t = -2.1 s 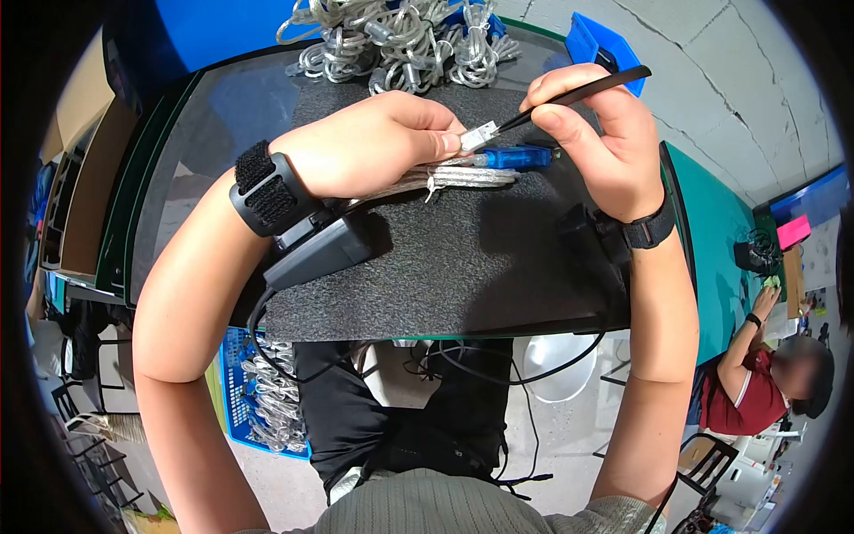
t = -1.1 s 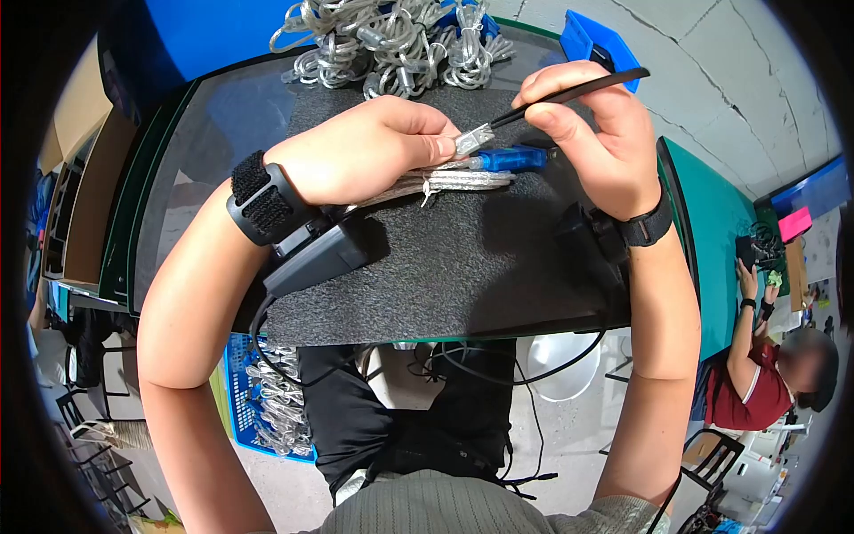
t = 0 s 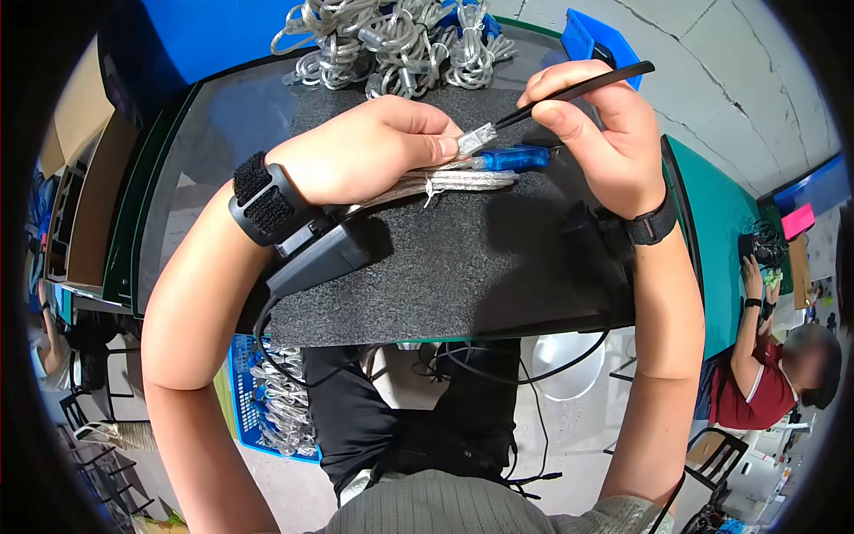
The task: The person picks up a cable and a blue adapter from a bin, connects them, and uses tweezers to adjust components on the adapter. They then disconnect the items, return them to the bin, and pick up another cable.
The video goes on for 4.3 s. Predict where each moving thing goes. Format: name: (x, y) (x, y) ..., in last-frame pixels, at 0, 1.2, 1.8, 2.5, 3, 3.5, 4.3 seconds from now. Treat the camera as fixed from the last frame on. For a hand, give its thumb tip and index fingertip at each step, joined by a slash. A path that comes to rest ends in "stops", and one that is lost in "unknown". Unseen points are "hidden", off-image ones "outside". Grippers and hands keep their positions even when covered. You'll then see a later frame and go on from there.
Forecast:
coiled silver USB cable with blue serial plug: (467, 171) (457, 120) (477, 93) (490, 107) (479, 127) (482, 95) (455, 70)
black tweezers: (576, 91) (630, 75) (588, 50) (598, 38) (601, 53) (607, 56) (611, 61)
red adapter board with green terminal block: hidden hidden hidden (586, 65) (579, 48) (577, 57) (558, 50)
left hand: (459, 147)/(456, 164) (443, 100)/(453, 117) (478, 107)/(461, 102) (451, 142)/(453, 109) (470, 114)/(498, 105) (456, 147)/(488, 51) (454, 106)/(442, 53)
right hand: (540, 109)/(535, 94) (624, 55)/(610, 50) (550, 81)/(554, 71) (548, 101)/(539, 38) (571, 99)/(540, 38) (560, 67)/(542, 73) (556, 81)/(535, 56)

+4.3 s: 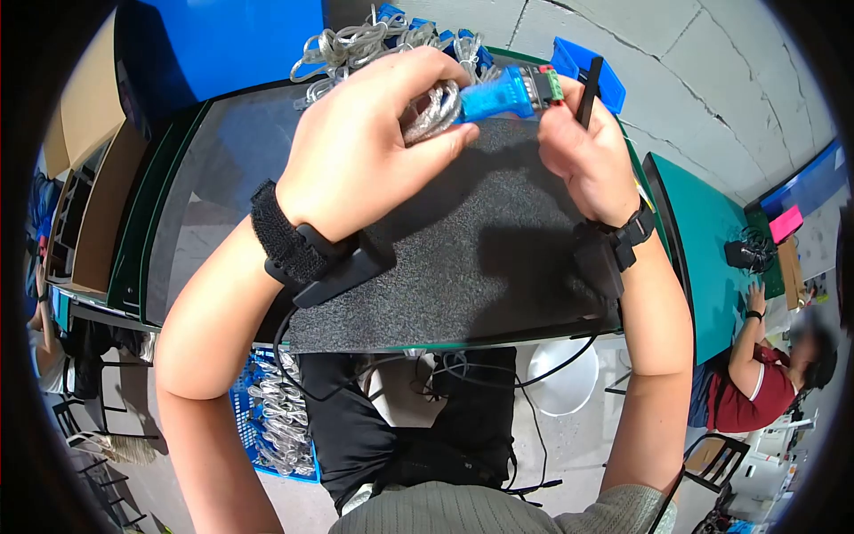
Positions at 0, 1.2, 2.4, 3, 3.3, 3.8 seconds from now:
coiled silver USB cable with blue serial plug: (460, 105) (467, 120) (446, 118) (457, 139) stops
black tweezers: (588, 93) (597, 131) hidden hidden hidden hidden
red adapter board with green terminal block: (544, 87) (527, 117) (507, 113) (514, 139) (514, 139) (508, 136)
left hand: (459, 136)/(450, 91) (471, 153)/(467, 94) (454, 145)/(445, 96) (460, 167)/(467, 116) stops
right hand: (543, 113)/(525, 91) (523, 148)/(524, 96) (514, 154)/(509, 74) (505, 164)/(501, 112) (504, 167)/(498, 115) (501, 164)/(493, 114)

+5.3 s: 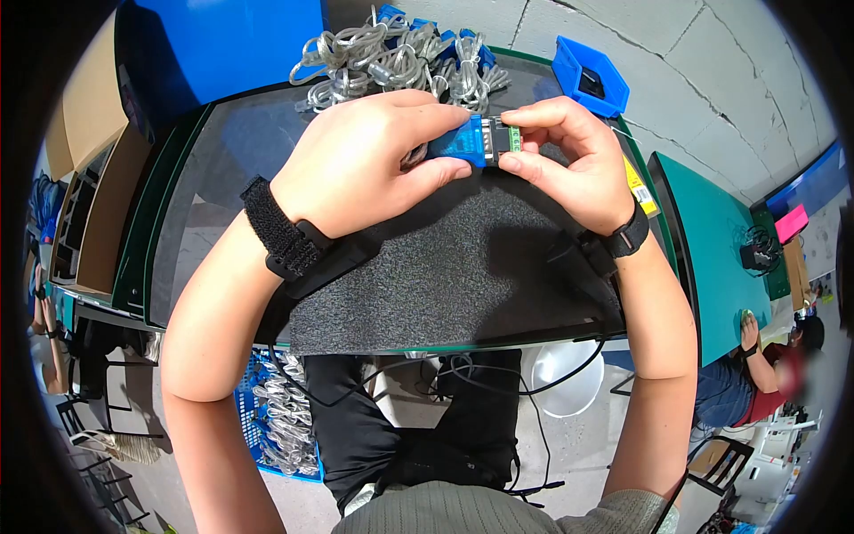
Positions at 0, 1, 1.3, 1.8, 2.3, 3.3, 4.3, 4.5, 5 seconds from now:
coiled silver USB cable with blue serial plug: (451, 142) (450, 138) (438, 118) (442, 118) (433, 101) (407, 108) (427, 136) (427, 137) (425, 142)
black tweezers: hidden (505, 171) (526, 170) (556, 136) (593, 95) (595, 91) (581, 130) (579, 130) (571, 138)
red adapter board with green terminal block: (506, 139) (504, 133) (489, 109) (497, 108) (480, 78) (464, 91) (470, 128) (470, 129) (465, 134)
left hand: (453, 172)/(458, 120) (454, 168)/(455, 118) (444, 145)/(435, 99) (449, 144)/(458, 84) (445, 118)/(458, 61) (443, 126)/(433, 75) (447, 154)/(447, 107) stops

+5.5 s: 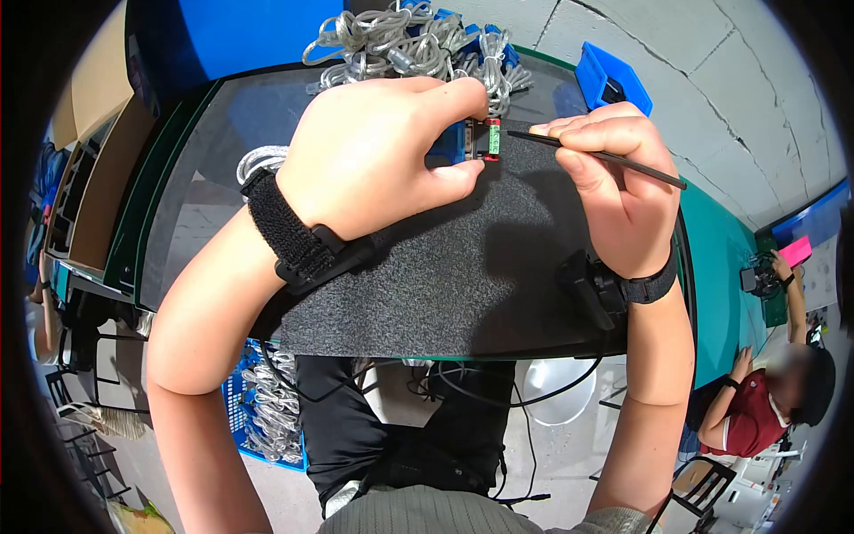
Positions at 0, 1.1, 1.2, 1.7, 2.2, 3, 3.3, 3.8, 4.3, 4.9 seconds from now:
coiled silver USB cable with blue serial plug: (446, 144) (447, 153) (447, 153) (447, 154) (447, 155) (448, 159) (448, 148) (451, 147) (453, 153) (456, 159)
black tweezers: (599, 155) (593, 161) (592, 163) (590, 162) (594, 162) (596, 166) (626, 123) (623, 116) (624, 144) (612, 146)
red adapter board with green terminal block: (488, 139) (487, 149) (487, 148) (488, 152) (490, 155) (492, 158) (495, 147) (499, 145) (500, 152) (502, 155)
left hand: (460, 161)/(467, 113) (462, 168)/(471, 123) (463, 168)/(471, 122) (464, 172)/(469, 124) (466, 176)/(472, 126) (468, 179)/(474, 130) (468, 168)/(471, 123) (472, 169)/(472, 121) (473, 177)/(475, 127) (473, 181)/(479, 132)
right hand: (555, 155)/(567, 141) (553, 163)/(563, 146) (554, 163)/(564, 148) (549, 163)/(562, 148) (550, 163)/(562, 149) (560, 159)/(565, 152) (622, 127)/(624, 102) (599, 117)/(605, 92) (569, 142)/(588, 115) (557, 147)/(568, 127)

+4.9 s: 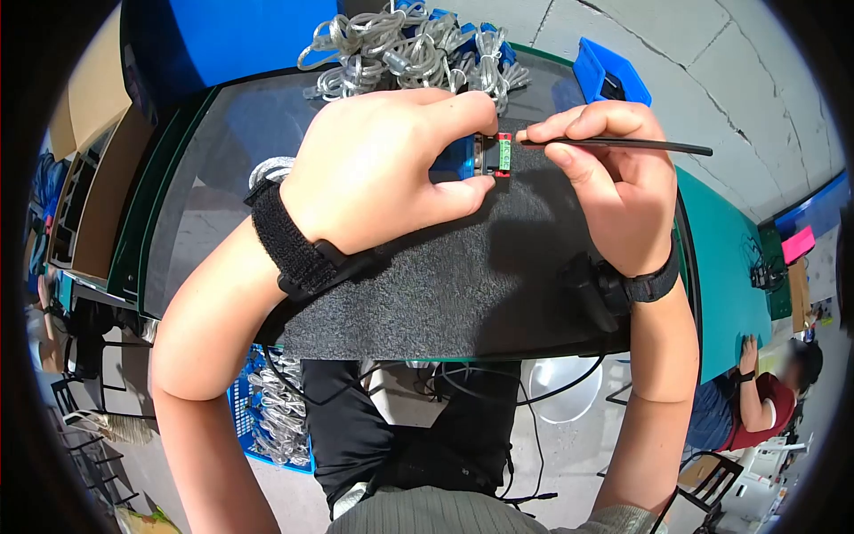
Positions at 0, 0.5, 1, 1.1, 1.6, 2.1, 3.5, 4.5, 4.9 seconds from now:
black tweezers: (610, 143) (603, 152) (601, 155) (600, 154) (600, 152) (598, 150) (590, 146) (588, 140) (623, 139)
right hand: (554, 146)/(565, 125) (547, 155)/(554, 137) (543, 162)/(547, 146) (542, 164)/(546, 147) (543, 163)/(546, 146) (539, 160)/(543, 143) (528, 152)/(531, 136) (530, 146)/(534, 130) (565, 140)/(579, 116)

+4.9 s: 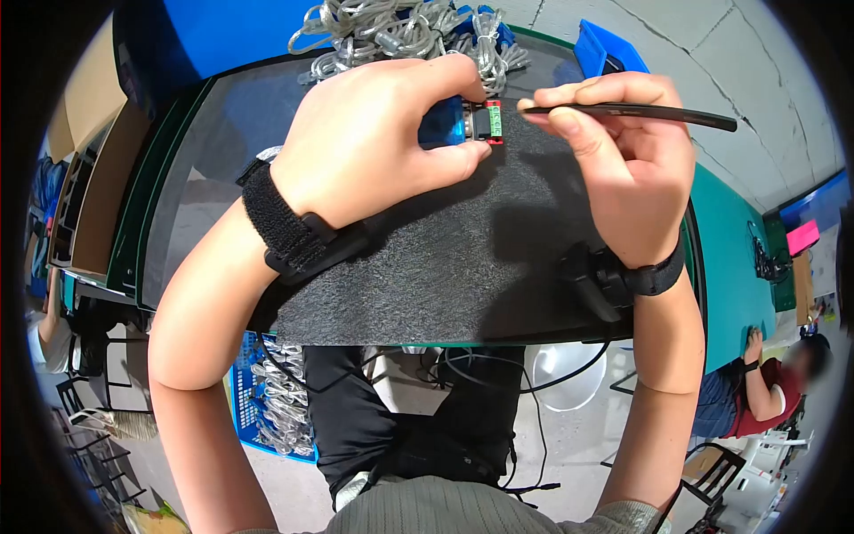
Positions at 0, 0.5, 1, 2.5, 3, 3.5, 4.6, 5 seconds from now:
black tweezers: (624, 111) (611, 116) (607, 115) (601, 132) (609, 124) (607, 120) (600, 118) (610, 121)
right hand: (564, 112)/(577, 87) (548, 120)/(564, 96) (543, 119)/(544, 103) (537, 128)/(549, 114) (547, 125)/(558, 105) (547, 124)/(554, 105) (541, 127)/(546, 106) (549, 129)/(561, 105)

